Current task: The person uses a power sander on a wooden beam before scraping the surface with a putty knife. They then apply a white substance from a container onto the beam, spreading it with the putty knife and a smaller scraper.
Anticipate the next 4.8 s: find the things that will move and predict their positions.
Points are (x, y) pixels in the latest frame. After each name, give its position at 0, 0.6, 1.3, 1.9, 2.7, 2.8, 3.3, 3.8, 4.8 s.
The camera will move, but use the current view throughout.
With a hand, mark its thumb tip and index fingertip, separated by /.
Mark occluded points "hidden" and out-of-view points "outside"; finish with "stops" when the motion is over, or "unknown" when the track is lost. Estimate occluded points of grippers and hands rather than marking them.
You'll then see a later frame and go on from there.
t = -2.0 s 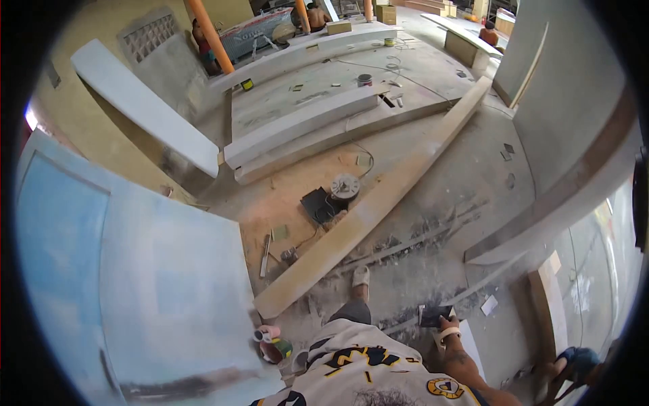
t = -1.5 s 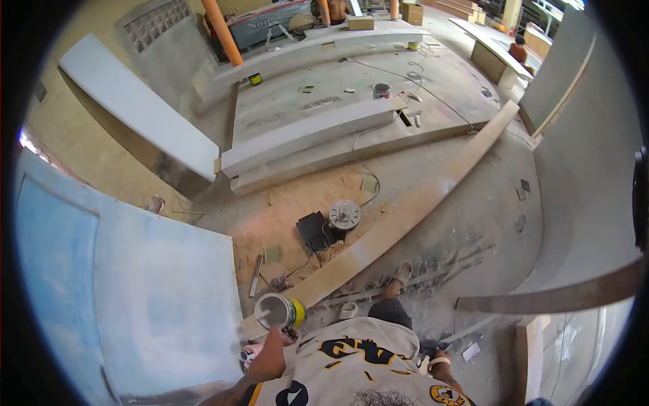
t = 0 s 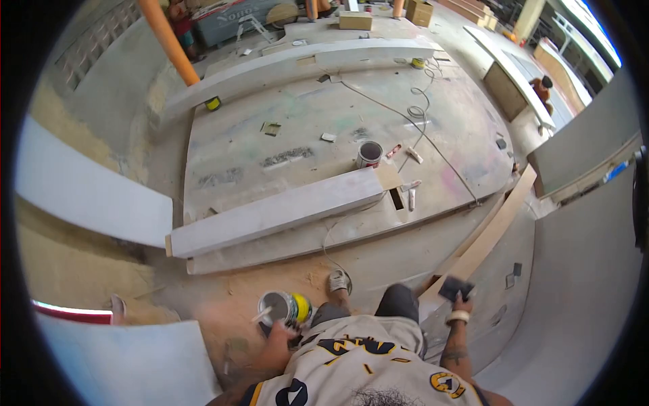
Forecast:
yellow and black paint can with stir stick: (283, 309) (286, 265) (281, 208) (279, 162) (279, 95) (284, 99) (299, 113) stops
wide black putty scraper: (455, 289) (444, 204) (423, 126) (398, 104) (366, 79) (375, 94) (375, 70) (345, 50) (339, 18)
left hand: (283, 318)/(291, 320) (285, 267)/(293, 267) (291, 229)/(299, 227) (278, 154)/(283, 151) (277, 95)/(283, 96) (281, 97)/(287, 99) (300, 112)/(304, 112) (315, 76)/(316, 77) (306, 39)/(306, 46)
right hand: (458, 294)/(462, 296) (419, 305)/(422, 305) (425, 124)/(429, 130) (405, 174)/(410, 181) (369, 78)/(373, 77) (378, 92)/(383, 91) (378, 66)/(382, 65) (350, 47)/(354, 46) (345, 19)/(349, 18)

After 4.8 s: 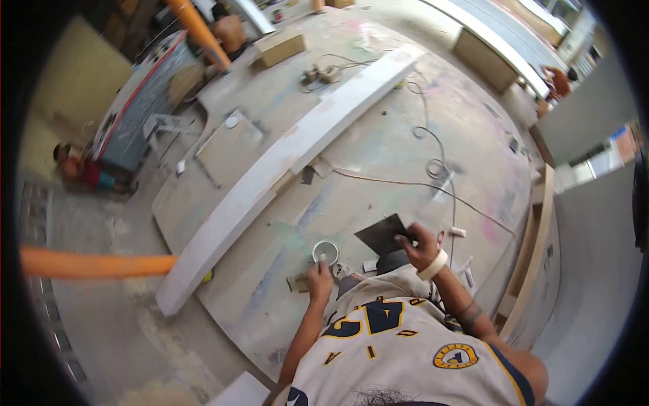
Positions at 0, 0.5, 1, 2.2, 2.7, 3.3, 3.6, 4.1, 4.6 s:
wide black putty scraper: (383, 234) (464, 210) (466, 215) (384, 208) (302, 252) (301, 258) (352, 232) (418, 183) (463, 140)
left hand: (321, 260)/(327, 267) (367, 222)/(368, 233) (407, 207)/(406, 214) (294, 290)/(308, 299) (340, 318)/(344, 309) (352, 313)/(358, 310) (343, 317)/(348, 314) (380, 203)/(381, 217) (399, 161)/(401, 178)
right hand: (399, 238)/(409, 238) (469, 218)/(474, 223) (470, 222)/(471, 227) (396, 199)/(405, 202) (310, 246)/(319, 242) (313, 258)/(319, 253) (363, 235)/(372, 232) (432, 186)/(438, 190) (474, 142)/(478, 150)

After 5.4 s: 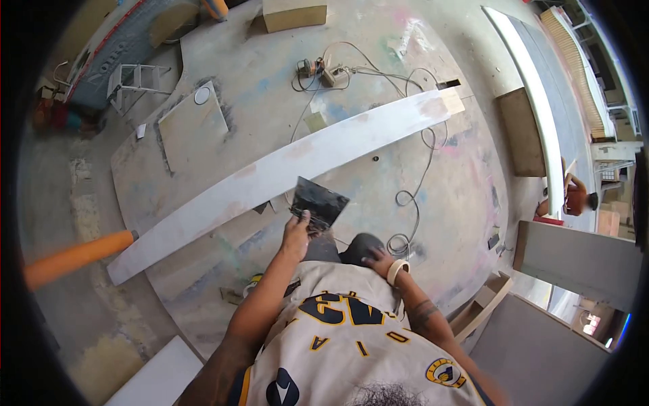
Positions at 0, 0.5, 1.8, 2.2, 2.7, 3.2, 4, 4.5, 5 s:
wide black putty scraper: (319, 204) (283, 166) (290, 151) (291, 154) (288, 160) (293, 189) (304, 193) (300, 181) (303, 189)
corded power sander: (307, 69) (307, 69) (313, 70) (301, 70) (329, 110) (356, 136) (351, 133) (365, 122) (368, 113)
left hand: (307, 213)/(313, 215) (277, 173)/(282, 175) (286, 156)/(289, 159) (286, 160)/(289, 162) (290, 167)/(289, 166) (291, 196)/(294, 195) (304, 202)/(302, 200) (298, 188)/(299, 187) (302, 197)/(303, 195)
right hand: (365, 260)/(371, 250) (367, 125)/(377, 136) (306, 59)/(305, 65) (313, 59)/(309, 60) (340, 100)/(337, 102) (370, 157)/(368, 160) (346, 135)/(354, 120) (362, 122)/(368, 109) (365, 114)/(377, 102)

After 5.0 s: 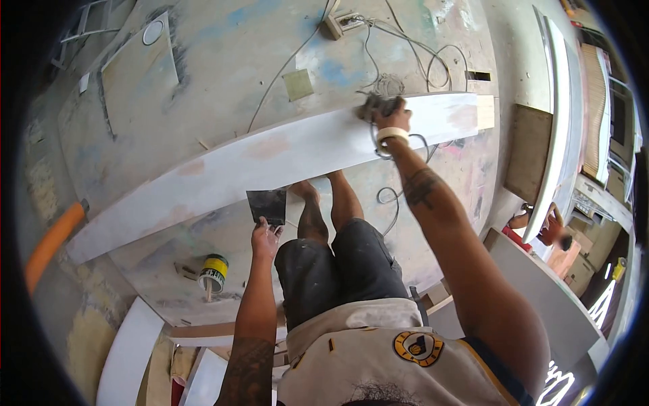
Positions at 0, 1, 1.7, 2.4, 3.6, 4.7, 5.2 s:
wide black putty scraper: (267, 206) (312, 185) (371, 163) (342, 193) (286, 239) (268, 274) (235, 282)
corded power sander: (379, 108) (443, 110) (482, 113) (431, 140) (355, 125) (167, 191) (205, 198)
left hand: (264, 219)/(265, 215) (306, 199)/(307, 195) (364, 170)/(365, 171) (338, 205)/(341, 201) (283, 251)/(288, 248) (270, 285)/(274, 279) (238, 295)/(242, 287)
right hand: (376, 113)/(399, 99) (441, 115)/(459, 106) (483, 111)/(498, 114) (430, 150)/(446, 132) (360, 149)/(349, 127) (173, 196)/(156, 177) (221, 205)/(199, 195)

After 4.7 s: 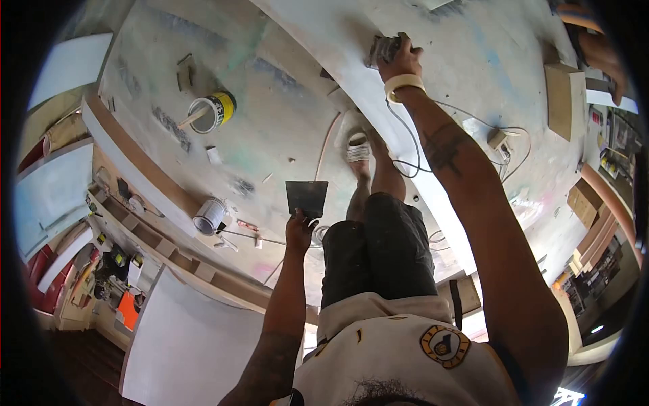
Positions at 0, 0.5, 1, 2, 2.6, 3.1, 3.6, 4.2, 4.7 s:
wide black putty scraper: (306, 198) (278, 169) (215, 112) (137, 76) (120, 33) (105, 32) hidden (95, 17) hidden
corded power sander: (385, 51) (392, 108) (401, 60) outside hidden hidden hidden hidden hidden
left hand: (296, 208)/(305, 207) (266, 183)/(278, 182) (204, 125)/(216, 122) (128, 87)/(139, 84) (114, 39)/(121, 37) (96, 40)/(104, 35) unknown
right hand: (381, 60)/(403, 36) (391, 128)/(396, 99) (396, 68)/(424, 51) outside unknown

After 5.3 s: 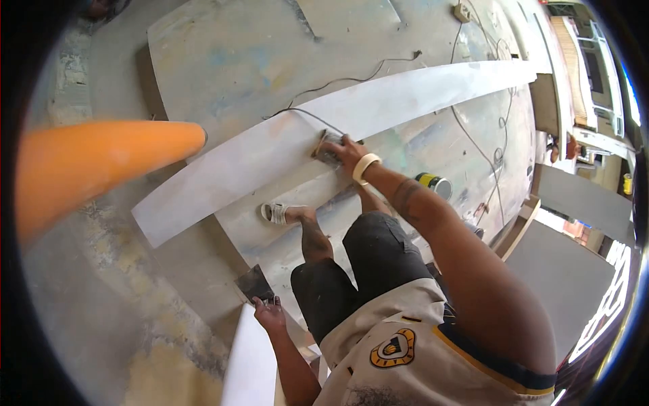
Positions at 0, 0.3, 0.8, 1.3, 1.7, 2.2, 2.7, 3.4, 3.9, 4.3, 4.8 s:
wide black putty scraper: (255, 284) (266, 277) (327, 221) (342, 216) (347, 214) (344, 203) (313, 231) (232, 275) (223, 292) (230, 270) (265, 242)
corded power sander: (330, 148) (386, 127) (416, 32) (363, 47) (356, 48) (353, 54) stops
left hand: (257, 299)/(256, 295) (265, 292)/(272, 289) (326, 237)/(328, 234) (344, 228)/(343, 224) (349, 225)/(348, 221) (346, 222)/(345, 218) (307, 241)/(312, 242) (235, 286)/(239, 282) (227, 298)/(229, 296) (233, 285)/(234, 283) (266, 259)/(264, 258)
right hand: (344, 160)/(324, 144) (393, 136)/(388, 112) (419, 33)/(425, 23) (358, 42)/(362, 43) (355, 53)/(355, 58) (374, 47)/(370, 45) (379, 85)/(391, 74) (137, 244)/(125, 246) (150, 298)/(143, 296) (309, 157)/(303, 142) (284, 133)/(274, 116)

